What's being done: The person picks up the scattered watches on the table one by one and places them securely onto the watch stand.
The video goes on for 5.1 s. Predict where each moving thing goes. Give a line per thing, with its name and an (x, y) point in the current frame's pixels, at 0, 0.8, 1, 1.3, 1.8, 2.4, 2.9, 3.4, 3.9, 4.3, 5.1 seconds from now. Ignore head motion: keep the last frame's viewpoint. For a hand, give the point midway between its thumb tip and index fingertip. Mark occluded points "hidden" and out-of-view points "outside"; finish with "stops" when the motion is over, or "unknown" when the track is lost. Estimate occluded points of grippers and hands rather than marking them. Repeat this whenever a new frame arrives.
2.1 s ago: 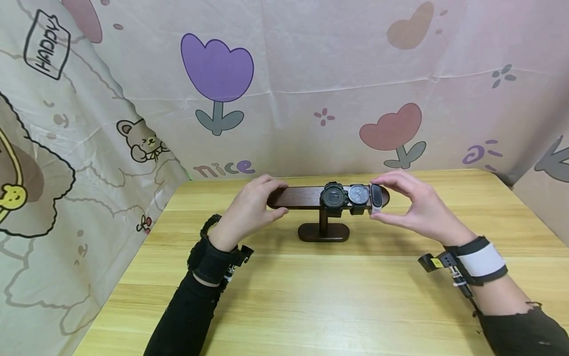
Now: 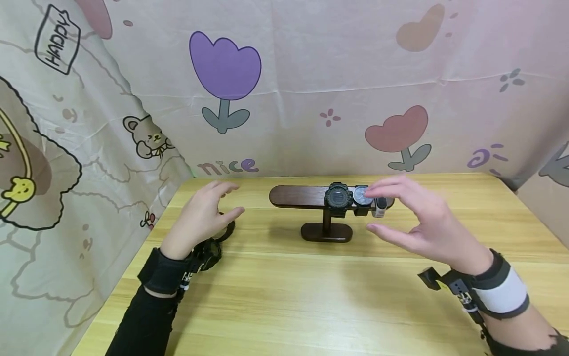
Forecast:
black digital sports watch: (225, 230) (225, 230) (225, 225) (225, 225) (225, 222) (226, 222) (226, 210) (231, 197) (239, 193) (244, 194) (247, 200)
left hand: (242, 198) (228, 213) (228, 216) (228, 219) (227, 224) (226, 221) (227, 208) (233, 197) (241, 194) (246, 197) (249, 203)
right hand: (376, 213) (334, 263) (328, 272) (326, 278) (326, 279) (327, 278) (328, 277) (327, 277) (326, 273) (325, 272) (337, 258)

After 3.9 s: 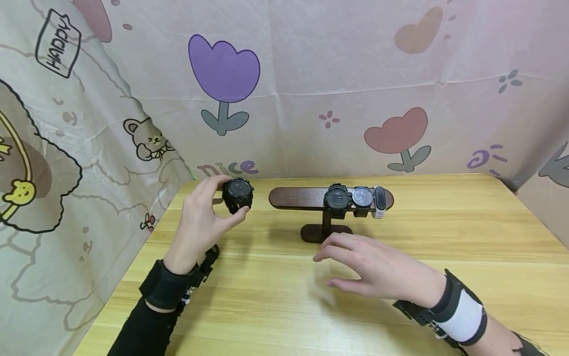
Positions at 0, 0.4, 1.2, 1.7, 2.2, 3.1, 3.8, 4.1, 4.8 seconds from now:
black digital sports watch: (237, 194) (243, 195) (245, 203) (246, 199) (248, 196) (266, 196) (285, 196) (290, 196) (303, 197)
left hand: (241, 196) (246, 198) (249, 204) (250, 202) (253, 200) (272, 199) (291, 199) (297, 200) (308, 202)
right hand: (326, 275) (324, 273) (337, 259) (368, 225) (391, 202) stops

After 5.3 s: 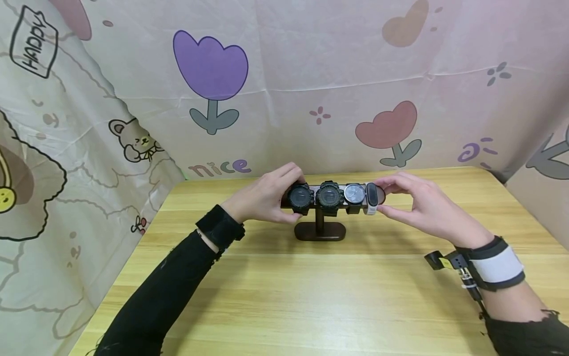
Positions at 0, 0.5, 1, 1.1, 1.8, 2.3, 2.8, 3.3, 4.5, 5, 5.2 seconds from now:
left hand: (306, 202) (308, 202) (307, 199) (304, 198) (266, 200) (236, 213) (221, 235) (208, 241) (204, 251) (203, 254) (202, 256)
right hand: (383, 199) (382, 199) (382, 198) (382, 198) (384, 197) (378, 202) (362, 215) (346, 237) (319, 267) (314, 272) (310, 274)

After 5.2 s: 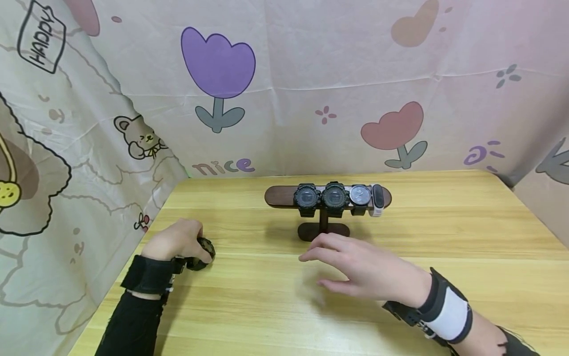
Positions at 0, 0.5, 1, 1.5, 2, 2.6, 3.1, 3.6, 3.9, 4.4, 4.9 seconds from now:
black chunky sports watch: (202, 253) (207, 245) (218, 229) (228, 225) (238, 227) (238, 222) (234, 212) (240, 202) (245, 199) (253, 197) (261, 196)
left hand: (205, 255) (211, 250) (220, 235) (232, 231) (242, 232) (242, 226) (239, 215) (244, 206) (249, 203) (257, 201) (265, 200)
right hand: (314, 275) (304, 278) (298, 279) (296, 277) (296, 273) (297, 268) (306, 254) (328, 228) (343, 218) (364, 201) (375, 198)

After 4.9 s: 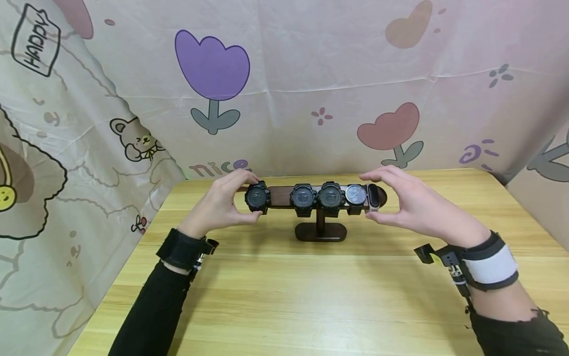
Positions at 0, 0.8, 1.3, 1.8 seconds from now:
black chunky sports watch: (257, 197) (273, 197) stops
left hand: (262, 200) (278, 200) stops

